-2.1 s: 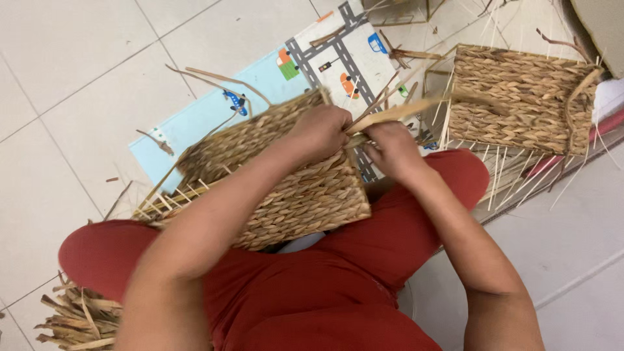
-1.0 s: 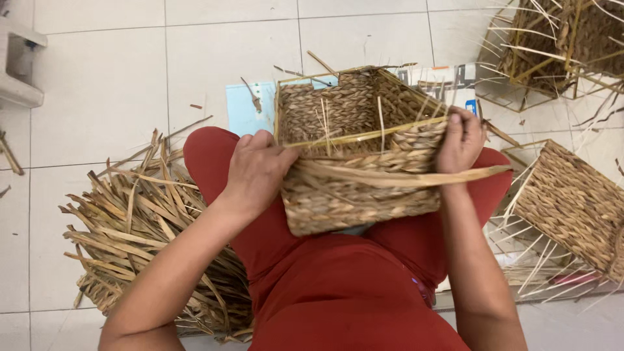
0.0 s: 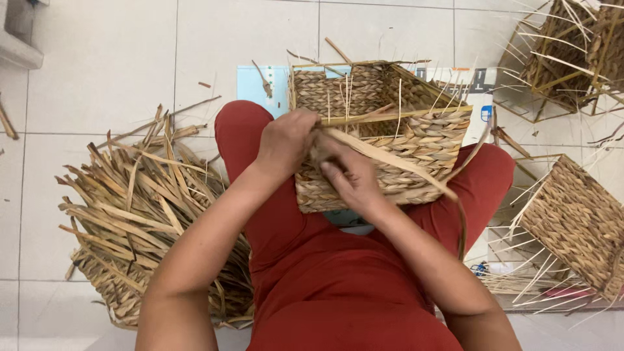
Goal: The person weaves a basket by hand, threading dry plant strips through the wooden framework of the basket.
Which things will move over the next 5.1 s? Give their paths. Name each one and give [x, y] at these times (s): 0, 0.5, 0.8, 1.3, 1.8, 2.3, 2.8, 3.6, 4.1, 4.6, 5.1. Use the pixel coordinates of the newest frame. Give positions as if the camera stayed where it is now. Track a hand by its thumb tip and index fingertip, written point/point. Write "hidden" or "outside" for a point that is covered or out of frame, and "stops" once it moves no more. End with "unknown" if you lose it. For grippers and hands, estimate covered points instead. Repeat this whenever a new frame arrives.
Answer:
dry plant strip with dark tip: [400, 163] [423, 185] [442, 174] [442, 169] [456, 198] [371, 208] [381, 215] [450, 177] [414, 96] [419, 149] [438, 127]
dry plant strip: [466, 159] [471, 160] [473, 157] [340, 136] [420, 118] [430, 119] [380, 155] [471, 142] [469, 161] [467, 157] [465, 158]
left hand: [317, 130]/[312, 127] [316, 132]/[312, 135] [321, 129]/[321, 122] [328, 148]/[325, 149] [328, 150]/[326, 148] [322, 137]/[326, 135] [325, 134]/[317, 137] [335, 146]/[338, 137] [337, 137]/[337, 133] [328, 142]/[331, 137] [337, 138]/[336, 134]
right hand: [332, 158]/[331, 137] [345, 142]/[339, 129] [352, 144]/[357, 137] [358, 133]/[362, 121] [351, 158]/[348, 148] [352, 156]/[347, 154] [409, 164]/[403, 156] [364, 152]/[366, 144] [350, 155]/[352, 155] [338, 147]/[340, 150] [357, 138]/[360, 124]

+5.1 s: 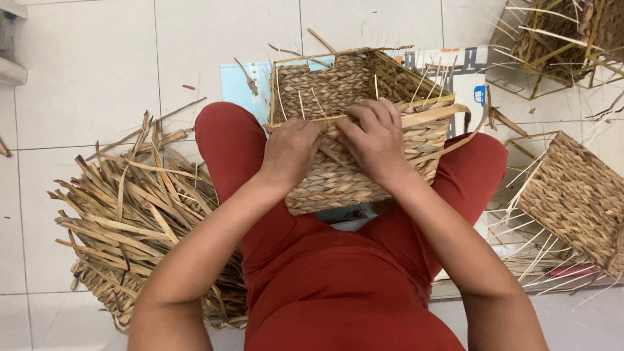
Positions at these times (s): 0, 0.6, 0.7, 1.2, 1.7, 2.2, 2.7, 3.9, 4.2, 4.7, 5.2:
dry plant strip with dark tip: [424, 116] [424, 140] [401, 137] [416, 141] [375, 149] [347, 146] [417, 150] [426, 168] [425, 169] [353, 157] [353, 158]
dry plant strip: [453, 146] [445, 148] [445, 149] [405, 86] [408, 105] [399, 98] [428, 200] [386, 254] [400, 228] [267, 110] [350, 121]
left hand: [322, 135]/[321, 131] [323, 130]/[323, 123] [324, 130]/[322, 124] [327, 134]/[326, 130] [326, 141]/[324, 133] [325, 136]/[324, 130] [323, 150]/[320, 142] [331, 139]/[338, 142] [328, 139]/[334, 139] [247, 54]/[240, 77] [351, 133]/[341, 131]
right hand: [342, 133]/[344, 118] [345, 158]/[354, 143] [342, 166]/[349, 155] [329, 144]/[336, 138] [366, 94]/[373, 101] [345, 115]/[353, 115] [333, 148]/[330, 137] [342, 155]/[346, 145] [340, 158]/[345, 143] [352, 172]/[364, 139] [365, 154]/[372, 143]

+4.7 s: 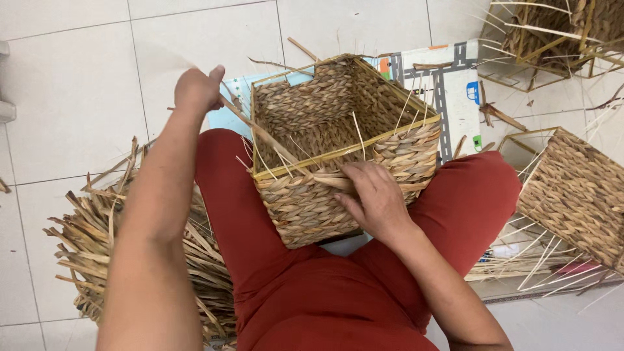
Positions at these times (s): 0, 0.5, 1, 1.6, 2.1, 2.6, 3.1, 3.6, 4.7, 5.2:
rectangular woven basket in progress: [343, 150] [345, 155] [346, 154] [349, 154] [353, 152] [352, 152] [355, 144] [351, 147] [347, 152] [344, 156]
dry plant strip with dark tip: [336, 181] [336, 183] [338, 179] [355, 177] [385, 182] [344, 172] [439, 168] [394, 152] [377, 169] [340, 167]
dry plant strip: [253, 127] [336, 137] [384, 110] [380, 111] [306, 223] [278, 280] [273, 278] [268, 283] [254, 299] [254, 299]
left hand: [227, 73]/[222, 96] [337, 149]/[328, 147] [367, 126]/[351, 131] [330, 155]/[319, 140] [343, 176]/[313, 171] [327, 166]/[331, 155] [330, 171]/[320, 159] [335, 169]/[324, 158] [315, 139]/[320, 131] [268, 131]/[265, 118]
right hand: [337, 196]/[346, 163] [349, 177]/[356, 166] [354, 166]/[356, 156] [362, 163]/[370, 155] [296, 301]/[293, 280] [350, 179]/[357, 164] [358, 155]/[376, 147] [342, 190]/[350, 156] [331, 204]/[328, 197] [329, 206]/[326, 201]

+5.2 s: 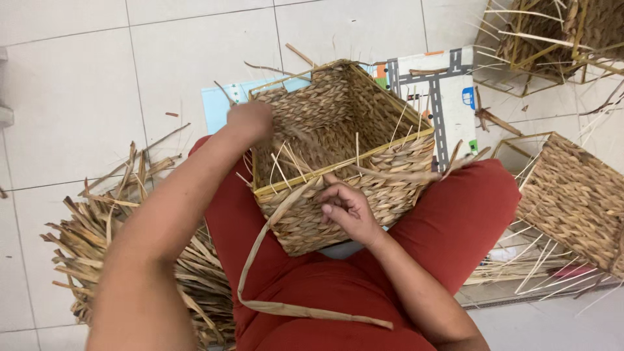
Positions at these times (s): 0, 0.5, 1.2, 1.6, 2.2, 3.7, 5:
rectangular woven basket in progress: [341, 156] [342, 153] [329, 149] [329, 143] [331, 136] [327, 123] [332, 130]
dry plant strip with dark tip: [336, 168] [229, 110] [223, 126] [222, 123] [270, 154] [295, 106] [282, 191]
dry plant strip: [253, 304] [253, 304] [253, 304] [250, 299] [268, 270] [294, 250] [310, 256]
left hand: [265, 131]/[262, 118] [173, 50]/[107, 13] [282, 168]/[288, 168] [286, 128]/[292, 144] [269, 99]/[263, 91] [298, 152]/[294, 141] [311, 175]/[292, 147]
right hand: [326, 207]/[323, 202] [328, 204]/[323, 198] [311, 183]/[314, 177] [301, 162]/[297, 160] [288, 154]/[288, 146] [318, 110]/[328, 105] [303, 243]/[281, 205]

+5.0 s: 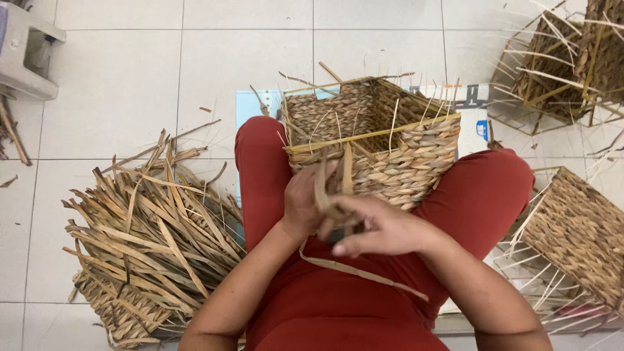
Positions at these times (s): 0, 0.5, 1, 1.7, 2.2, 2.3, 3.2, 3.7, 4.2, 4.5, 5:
rectangular woven basket in progress: [371, 148] [370, 153] [374, 155] [365, 149] [361, 148] [362, 149] [353, 146] [355, 145] [348, 146] [350, 150] [349, 143]
dry plant strip with dark tip: [327, 190] [276, 212] [289, 228] [178, 141] [163, 163] [169, 168] [315, 285] [313, 284] [299, 281] [315, 283] [283, 253]
dry plant strip: [331, 264] [337, 174] [307, 258] [310, 258] [292, 249] [292, 255] [343, 268] [368, 257] [168, 191] [184, 185] [225, 192]
left hand: [344, 187]/[334, 158] [331, 172]/[328, 159] [325, 160]/[325, 151] [329, 145]/[327, 149] [262, 146]/[266, 141] [261, 152]/[266, 149] [311, 151]/[304, 138] [328, 152]/[324, 144] [206, 148]/[174, 122] [295, 150]/[292, 142] [303, 155]/[308, 150]
right hand: [336, 243]/[318, 207] [266, 272]/[259, 256] outside/[196, 346] [340, 155]/[344, 138] [329, 152]/[321, 143] [328, 150]/[328, 143] [333, 147]/[330, 139] [335, 142]/[330, 136] [322, 141]/[315, 136] [322, 148]/[322, 142] [322, 126]/[327, 127]

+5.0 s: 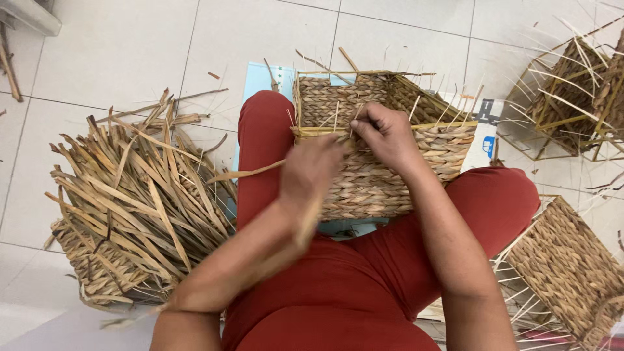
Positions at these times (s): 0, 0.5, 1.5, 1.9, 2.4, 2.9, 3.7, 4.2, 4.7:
dry plant strip with dark tip: [297, 244] [256, 187] [279, 149] [281, 150] [216, 173] [213, 149] [310, 173] [219, 161] [222, 140]
dry plant strip: [249, 173] [192, 160] [320, 175] [330, 160] [316, 143] [247, 180] [312, 146] [223, 170] [218, 168]
left hand: [333, 149]/[339, 144] [320, 138]/[320, 127] [302, 146]/[308, 141] [326, 167]/[328, 159] [312, 136]/[307, 137] [315, 142]/[323, 127] [300, 151]/[298, 147] [299, 141]/[297, 137] [297, 146]/[297, 142]
right hand: [354, 123]/[358, 125] [334, 142]/[338, 136] [344, 124]/[343, 125] [339, 131]/[338, 129] [325, 139]/[333, 129] [334, 142]/[340, 142] [324, 143]/[323, 137] [331, 133]/[328, 127] [314, 142]/[323, 137]

